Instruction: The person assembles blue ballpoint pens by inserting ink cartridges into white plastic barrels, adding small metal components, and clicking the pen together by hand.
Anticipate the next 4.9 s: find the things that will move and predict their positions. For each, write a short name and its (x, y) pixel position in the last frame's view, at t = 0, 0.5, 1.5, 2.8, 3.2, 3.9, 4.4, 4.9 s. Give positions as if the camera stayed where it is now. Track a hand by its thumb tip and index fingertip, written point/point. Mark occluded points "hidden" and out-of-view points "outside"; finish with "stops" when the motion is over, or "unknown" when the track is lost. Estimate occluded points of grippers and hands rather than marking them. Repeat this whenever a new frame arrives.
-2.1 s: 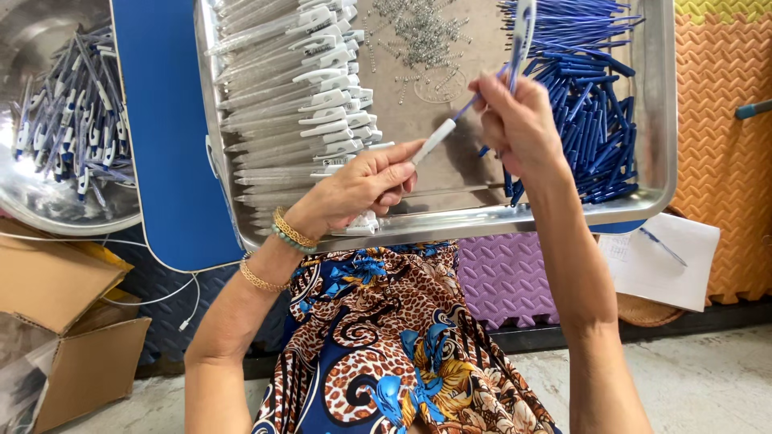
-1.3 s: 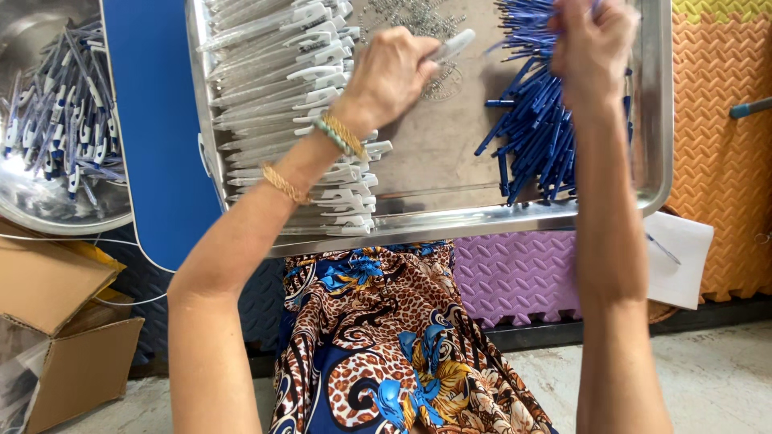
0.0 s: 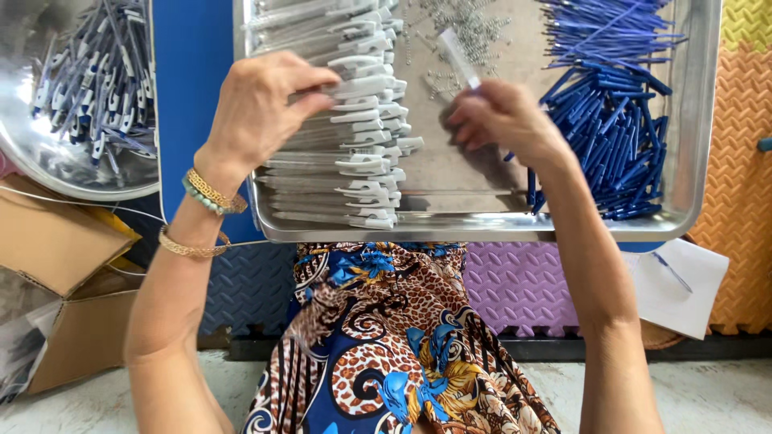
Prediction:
blue and white ballpoint pen: (464, 70) (491, 34) (563, 56) (551, 149) (484, 225) (542, 53) (628, 19) (613, 54)
blue and white ballpoint pen: hidden hidden (219, 139) (429, 148) (437, 142) (450, 121) (440, 123) (459, 78)
thin blue ink cartridge: hidden hidden hidden hidden hidden hidden (565, 38) (538, 107)
left hand: (336, 96)/(339, 78) (140, 45)/(144, 62) (234, 150)/(222, 112) (441, 159)/(448, 117) (448, 153)/(451, 119) (446, 125)/(468, 108) (446, 123)/(465, 106) (456, 91)/(464, 82)
right hand: (469, 104)/(458, 107) (473, 60)/(465, 64) (562, 38)/(519, 76) (465, 135)/(489, 133) (443, 163)/(447, 172) (498, 66)/(475, 73) outside/(595, 18) (561, 61)/(535, 73)

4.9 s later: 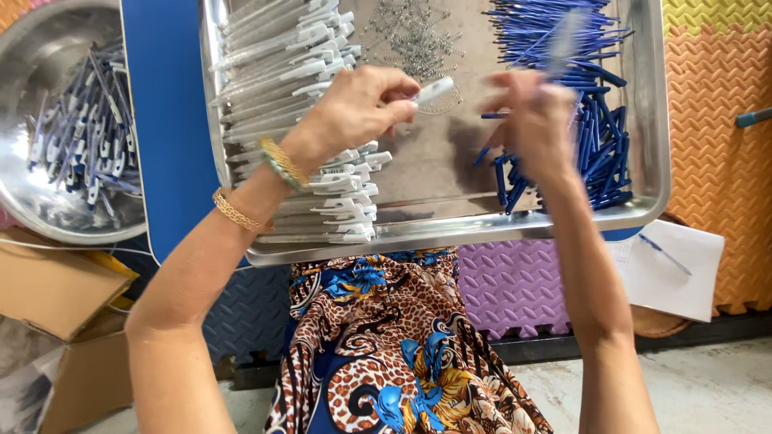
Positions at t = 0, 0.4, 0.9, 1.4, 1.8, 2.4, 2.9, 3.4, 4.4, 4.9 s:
blue and white ballpoint pen: (557, 60) (487, 79) (557, 47) (637, 18) (594, 149) (395, 291) (400, 259) (400, 255) hidden hidden
blue and white ballpoint pen: (416, 98) (395, 20) (380, 69) (345, 99) (309, 164) hidden hidden hidden hidden hidden
thin blue ink cartridge: (497, 116) (456, 92) (476, 62) (572, 43) hidden hidden hidden hidden hidden hidden
left hand: (415, 111)/(423, 101) (434, 90)/(417, 80) (370, 69)/(384, 62) (342, 114)/(347, 92) (301, 168)/(314, 151) (217, 182)/(211, 160) (225, 195)/(221, 167) (232, 194)/(223, 161) (221, 180)/(213, 157) (220, 165)/(214, 134)
right hand: (510, 72)/(491, 85) (453, 69)/(443, 82) (516, 40)/(513, 38) (601, 8)/(598, 9) (557, 133)/(533, 138) (409, 292)/(395, 287) (413, 271)/(414, 267) (409, 262)/(416, 264) (409, 257)/(411, 252) (408, 256)/(411, 250)

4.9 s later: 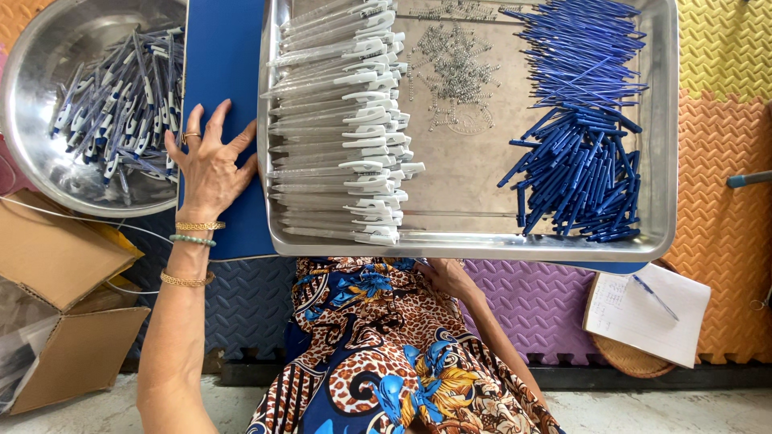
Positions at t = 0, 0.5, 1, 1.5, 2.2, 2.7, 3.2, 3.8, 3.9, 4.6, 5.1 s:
blue and white ballpoint pen: hidden (417, 263) (439, 307) (500, 231) (463, 215) (536, 223) (530, 221) (478, 274) (493, 265) (546, 102) (626, 71)
blue and white ballpoint pen: hidden (252, 131) (202, 114) (438, 193) (412, 188) (422, 207) (423, 211) (424, 212) (423, 209) (441, 201) (438, 206)
left hand: (258, 154)/(259, 123) (255, 164)/(245, 141) (198, 154)/(202, 157) (386, 219)/(401, 201) (423, 201)/(436, 172) (427, 215)/(441, 182) (430, 224)/(441, 190) (433, 217)/(439, 189) (431, 218)/(438, 187) (445, 197)/(458, 178) (457, 194)/(474, 169)
right hand: (418, 269)/(420, 264) (420, 273)/(423, 275) (435, 315)/(430, 308) (458, 217)/(454, 195) (437, 232)/(422, 237) (459, 211)/(472, 205) (456, 207)/(467, 203) (434, 221)/(439, 226) (443, 221)/(446, 224) (503, 121)/(500, 146) (610, 63)/(591, 86)

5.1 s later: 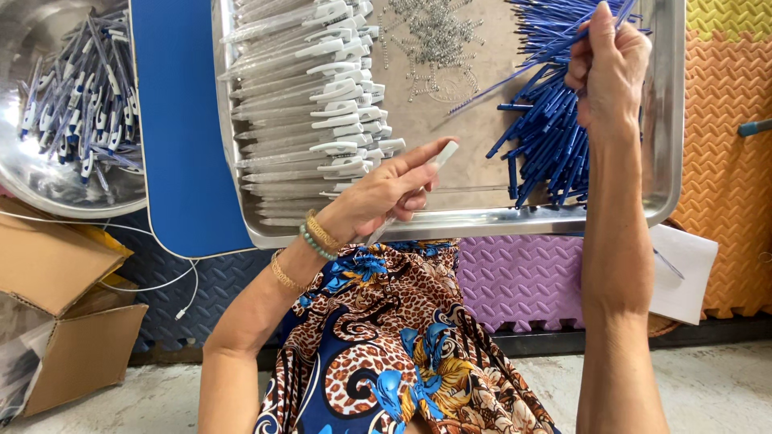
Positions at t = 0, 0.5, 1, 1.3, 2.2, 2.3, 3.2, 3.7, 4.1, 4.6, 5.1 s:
blue and white ballpoint pen: (621, 14) (662, 19) (675, 73) (669, 34) (672, 12) (681, 36) (499, 184) (457, 198) (535, 188) (488, 180) (469, 170)
blue and white ballpoint pen: (416, 186) (461, 107) (540, 45) (514, 35) (302, 53) hidden hidden hidden hidden hidden hidden
blue and white ballpoint pen: hidden hidden hidden hidden hidden hidden hidden hidden (192, 96) (295, 158) (360, 183)
thin blue ink cartridge: (501, 83) (525, 89) (588, 60) (581, 41) hidden hidden hidden hidden hidden hidden hidden
dark blue pen plunger: hidden hidden hidden hidden hidden hidden hidden hidden hidden (288, 87) (376, 126)
left hand: (436, 171)/(455, 142) (474, 122)/(468, 119) (550, 70)/(545, 62) (519, 63)/(517, 58) (317, 88)/(320, 36) (243, 56)/(238, 53) (228, 158)/(235, 118) (231, 123)/(217, 110) (177, 129)/(169, 117) (302, 207)/(299, 140) (363, 204)/(365, 148)
right hand: (602, 6)/(582, 35) (641, 15)/(619, 41) (630, 75)/(630, 81) (631, 23)/(614, 45) (624, 23)/(615, 35) (628, 54)/(606, 70) (487, 209)/(470, 208) (451, 222)/(459, 221) (519, 201)/(485, 210) (424, 188)/(435, 179) (391, 170)/(405, 162)

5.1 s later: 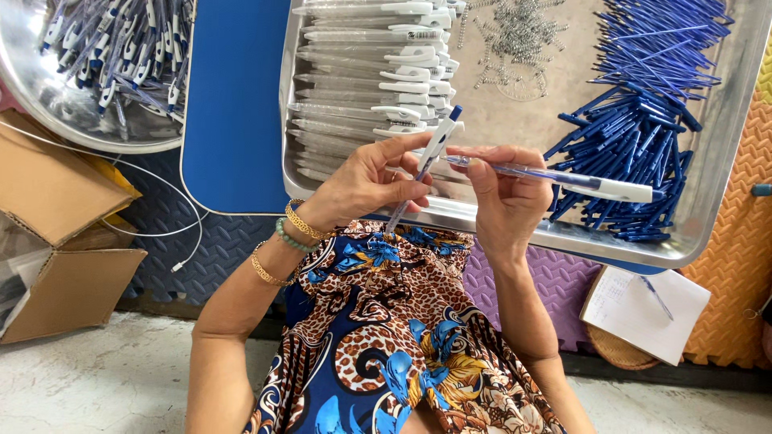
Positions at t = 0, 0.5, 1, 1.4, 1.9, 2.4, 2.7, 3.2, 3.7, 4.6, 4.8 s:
blue and white ballpoint pen: (555, 177) (544, 182) (552, 195) (576, 219) (612, 67) (679, 48) (731, 69) (609, 53) (677, 72) (707, 161) (733, 172)
blue and white ballpoint pen: (425, 169) (429, 172) (438, 177) (444, 170) (457, 181) (458, 158) (461, 157) (468, 138) (470, 6) hidden hidden
thin blue ink cartridge: hidden hidden hidden hidden hidden (537, 112) (535, 106) (538, 94) (590, 73) hidden hidden
dark blue pen plunger: (456, 113) (460, 116) (465, 115) (477, 107) (524, 122) (597, 84) (681, 76) hidden hidden hidden hidden
left hand: (425, 190)/(436, 133) (434, 193)/(445, 141) (443, 194)/(455, 145) (450, 185)/(457, 140) (465, 194)/(483, 154) (464, 174)/(486, 149) (468, 168)/(486, 144) (473, 154)/(493, 127) (472, 42)/(474, 62) (336, 24)/outside (271, 70)/(257, 21)
right hand: (471, 161)/(484, 156) (464, 163)/(477, 161) (467, 166)/(482, 168) (501, 168)/(483, 186) (557, 85)/(547, 110) (643, 51)/(629, 74) (711, 43)/(712, 59) (571, 68)/(560, 76) (656, 50)/(638, 62) (684, 155)/(694, 146) (692, 176)/(692, 168)

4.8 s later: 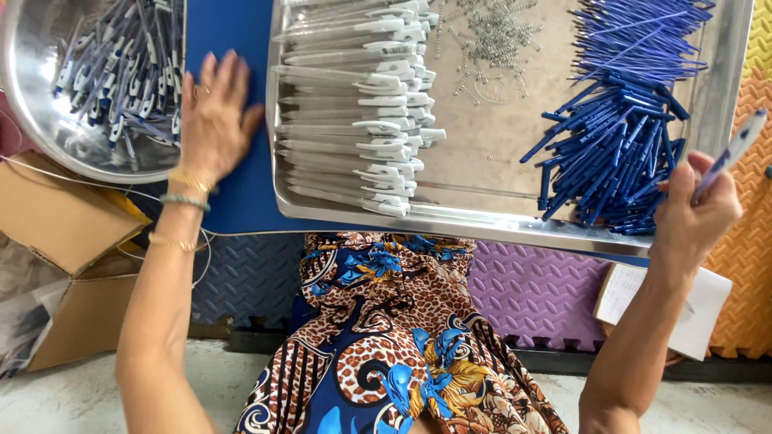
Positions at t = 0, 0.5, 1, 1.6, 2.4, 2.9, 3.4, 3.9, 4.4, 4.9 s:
blue and white ballpoint pen: (727, 157) (722, 177) (745, 163) (729, 162) (731, 163) (668, 172) (572, 185) (561, 193) (530, 236) (557, 221)
blue and white ballpoint pen: hidden hidden hidden hidden (251, 136) (241, 170) (426, 165) (442, 171) (448, 159) (452, 161)
steel tray of pen parts: (502, 92) (503, 91) (518, 89) (509, 93) (501, 96) stops
left hand: (262, 97)/(245, 53) (288, 114)/(287, 70) (297, 117)/(304, 88) (279, 128)/(288, 121) (232, 137)/(257, 128) (228, 182)/(235, 166) (419, 166)/(447, 153) (439, 174)/(460, 142) (446, 169)/(459, 137) (448, 164)/(469, 139)
right hand: (686, 164)/(686, 156) (713, 182)/(715, 192) (725, 164)/(729, 174) (704, 162)/(726, 156) (712, 168)/(720, 178) unknown

